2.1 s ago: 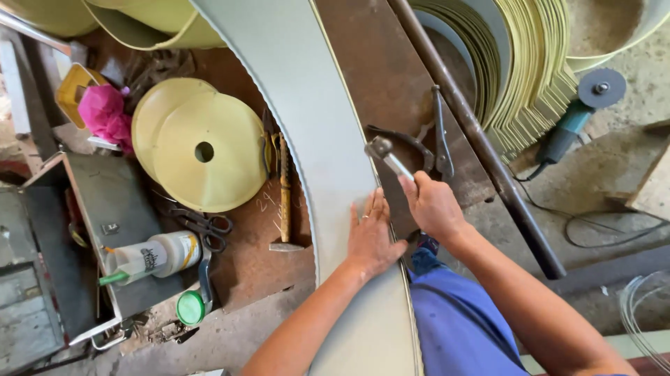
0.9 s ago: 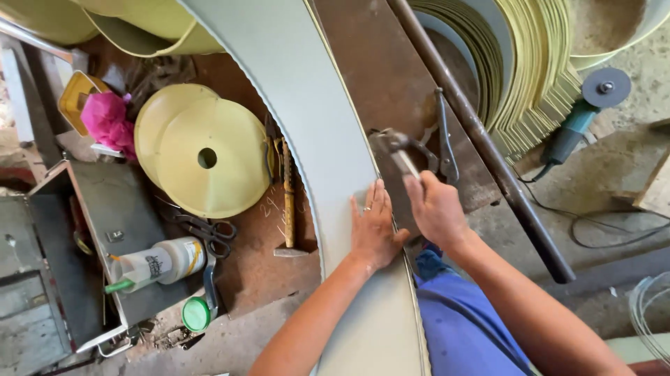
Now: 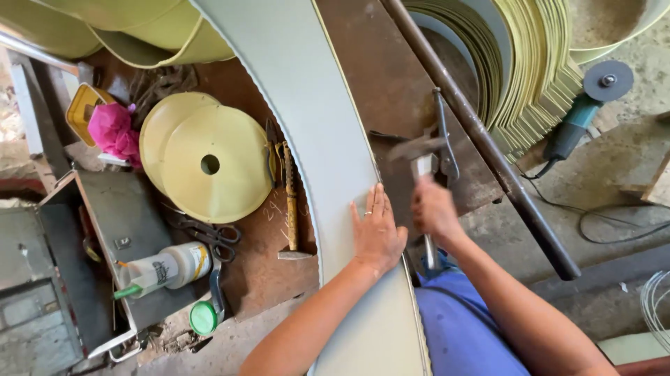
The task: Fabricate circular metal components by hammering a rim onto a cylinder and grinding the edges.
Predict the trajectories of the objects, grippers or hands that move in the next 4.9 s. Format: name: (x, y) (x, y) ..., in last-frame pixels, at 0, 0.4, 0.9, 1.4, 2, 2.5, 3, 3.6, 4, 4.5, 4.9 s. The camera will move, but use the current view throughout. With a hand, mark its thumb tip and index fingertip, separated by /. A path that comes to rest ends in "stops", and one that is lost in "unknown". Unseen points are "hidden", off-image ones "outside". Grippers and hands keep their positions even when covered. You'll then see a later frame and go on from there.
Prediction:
ball-peen hammer with steel handle: (423, 175) (403, 175) (418, 168) (434, 177) (408, 177) (413, 172) (414, 193) (414, 182) (415, 175) (423, 199) (423, 199)
large curved gray sheet-metal ring: (333, 162) (334, 161) (335, 161) (334, 162) (334, 162) (336, 162) (336, 160) (337, 162) (334, 164) (340, 186) (333, 172)
left hand: (401, 230)/(382, 193) (404, 226)/(386, 188) (405, 229)/(386, 189) (406, 245)/(385, 204) (408, 233)/(389, 197) (412, 231)/(393, 194) (406, 236)/(387, 201) (409, 235)/(389, 197) (404, 236)/(387, 201) stops
right hand: (432, 175)/(425, 197) (405, 178)/(416, 191) (407, 179)/(417, 189) (436, 180)/(434, 203) (411, 181)/(412, 203) (407, 180)/(418, 190) (416, 206)/(417, 206) (416, 188)/(425, 198) (416, 191)/(426, 183) outside outside

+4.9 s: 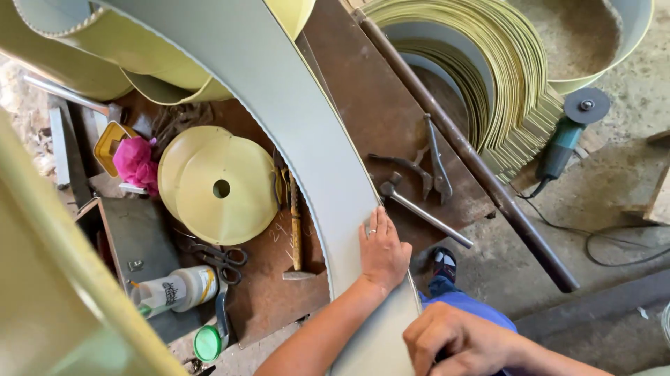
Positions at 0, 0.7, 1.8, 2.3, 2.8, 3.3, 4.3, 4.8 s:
ball-peen hammer with steel handle: (419, 211) (419, 211) (416, 203) (424, 210) (412, 194) (398, 190) (425, 185) (404, 194)
large curved gray sheet-metal ring: (333, 183) (342, 194) (345, 188) (340, 187) (342, 185) (334, 182) stops
left hand: (402, 244)/(382, 213) (452, 326)/(437, 318) (457, 331)/(418, 322) (458, 318)/(416, 312) (455, 315)/(414, 312) (455, 316)/(415, 313) (456, 313)/(418, 311) (454, 309)/(416, 307)
right hand: outside outside (419, 220)/(423, 218) (420, 211)/(430, 209) (414, 196)/(413, 217) (399, 192)/(409, 204) (415, 198)/(422, 217) (402, 199)/(414, 212)

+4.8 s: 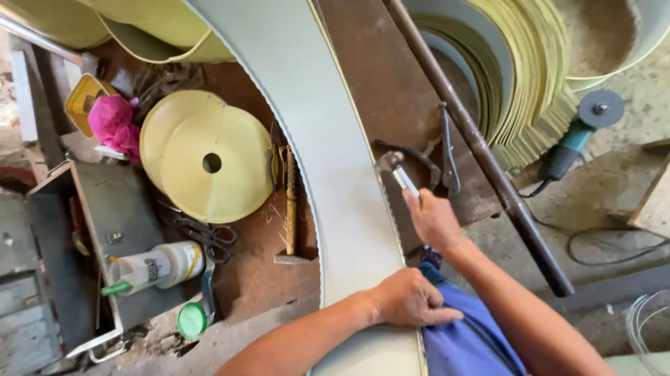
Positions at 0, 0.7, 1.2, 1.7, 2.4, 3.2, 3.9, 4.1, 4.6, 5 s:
ball-peen hammer with steel handle: (406, 184) (400, 164) (394, 162) (413, 181) (398, 183) (406, 168) (407, 189) (434, 168) (401, 183) (408, 196)
left hand: (456, 313)/(415, 307) (454, 315)/(408, 308) (458, 316)/(415, 309) (452, 310)/(413, 305) (448, 308)/(408, 300) (449, 304)/(409, 299) (446, 299)/(408, 293) (447, 299)/(410, 294) (446, 296)/(412, 292) (444, 293)/(407, 288)
right hand: (406, 191)/(417, 205) (401, 174)/(412, 191) (391, 171)/(406, 184) (414, 188)/(416, 196) (400, 186)/(411, 200) (404, 173)/(414, 192) (414, 188)/(414, 214) (425, 180)/(426, 202) (397, 186)/(412, 201) (407, 196)/(420, 207)

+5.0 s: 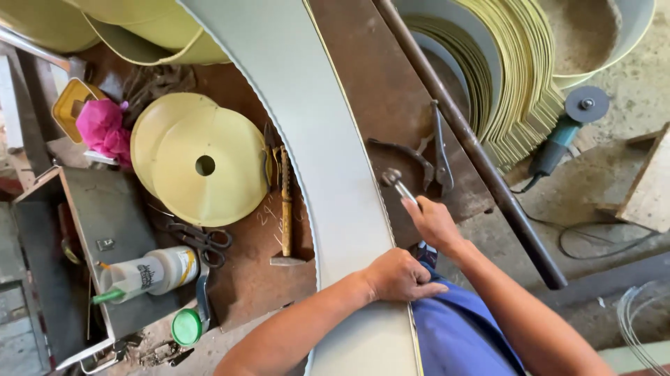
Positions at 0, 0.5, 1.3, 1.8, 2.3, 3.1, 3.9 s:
ball-peen hammer with steel handle: (408, 197) (408, 199) (406, 171) (437, 185) (426, 178) (398, 183) (395, 191)
large curved gray sheet-metal ring: (334, 165) (337, 171) (344, 182) (345, 182) (347, 183) (339, 178) (344, 184)
left hand: (445, 292)/(409, 288) (444, 288)/(411, 285) (439, 284)/(406, 282) (438, 277)/(405, 275) (435, 276)/(407, 275) (435, 273)/(405, 272) (449, 310)/(409, 307)
right hand: (408, 198)/(420, 209) (410, 207)/(418, 219) (403, 177)/(415, 191) (447, 174)/(436, 202) (419, 181)/(416, 204) (395, 178)/(407, 192) (391, 193)/(405, 205)

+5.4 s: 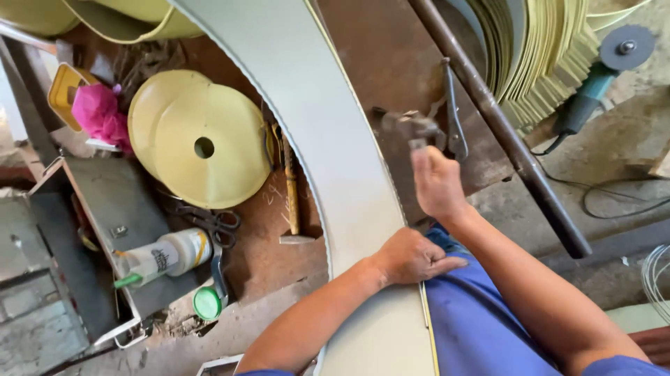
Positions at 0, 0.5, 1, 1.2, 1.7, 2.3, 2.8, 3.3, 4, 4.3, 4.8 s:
ball-peen hammer with steel handle: (419, 148) (429, 158) (407, 146) (400, 160) (438, 148) (403, 156) (405, 140) (430, 165) (417, 160) (404, 158) (423, 139)
left hand: (460, 270)/(422, 271) (455, 254)/(419, 258) (453, 254)/(419, 257) (456, 254)/(420, 257) (452, 245)/(419, 250) (450, 243)/(424, 244) (449, 247)/(425, 246) (464, 281)/(419, 266) (459, 273)/(439, 266) (460, 270)/(445, 257) (457, 267)/(446, 252)
right hand: (408, 154)/(415, 173) (433, 149)/(430, 175) (405, 147)/(417, 165) (403, 155)/(415, 170) (445, 135)/(437, 165) (407, 154)/(417, 170) (402, 148)/(414, 165) (434, 163)/(437, 191) (423, 157)/(426, 186) (408, 153)/(417, 171) (414, 148)/(422, 167)

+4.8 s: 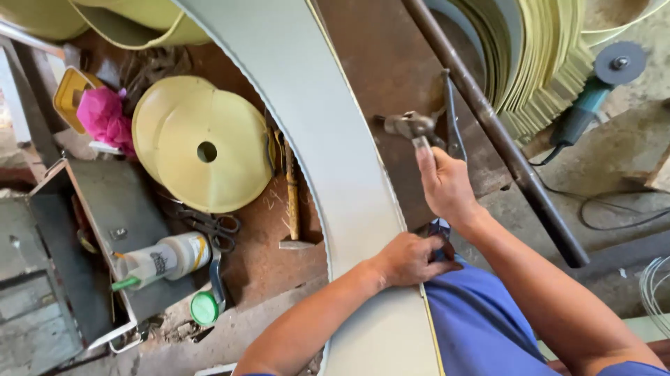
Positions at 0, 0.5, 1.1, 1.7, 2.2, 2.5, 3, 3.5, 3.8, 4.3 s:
ball-peen hammer with steel handle: (422, 147) (431, 165) (425, 150) (457, 174) (449, 145) (424, 146) (401, 167) (417, 163) (402, 162) (425, 162)
left hand: (457, 273)/(446, 258) (454, 261)/(444, 249) (451, 262)/(445, 250) (454, 255)/(425, 260) (449, 244)/(434, 243) (449, 240)/(445, 237) (446, 241)/(425, 243) (442, 229)/(421, 231) (441, 230)/(418, 232) (444, 234)/(421, 237)
right hand: (414, 156)/(422, 175) (451, 151)/(438, 181) (412, 162)/(416, 176) (452, 168)/(447, 191) (436, 154)/(433, 180) (410, 156)/(419, 175) (401, 164)/(413, 177) (417, 160)/(419, 186) (400, 160)/(416, 173) (418, 158)/(426, 180)

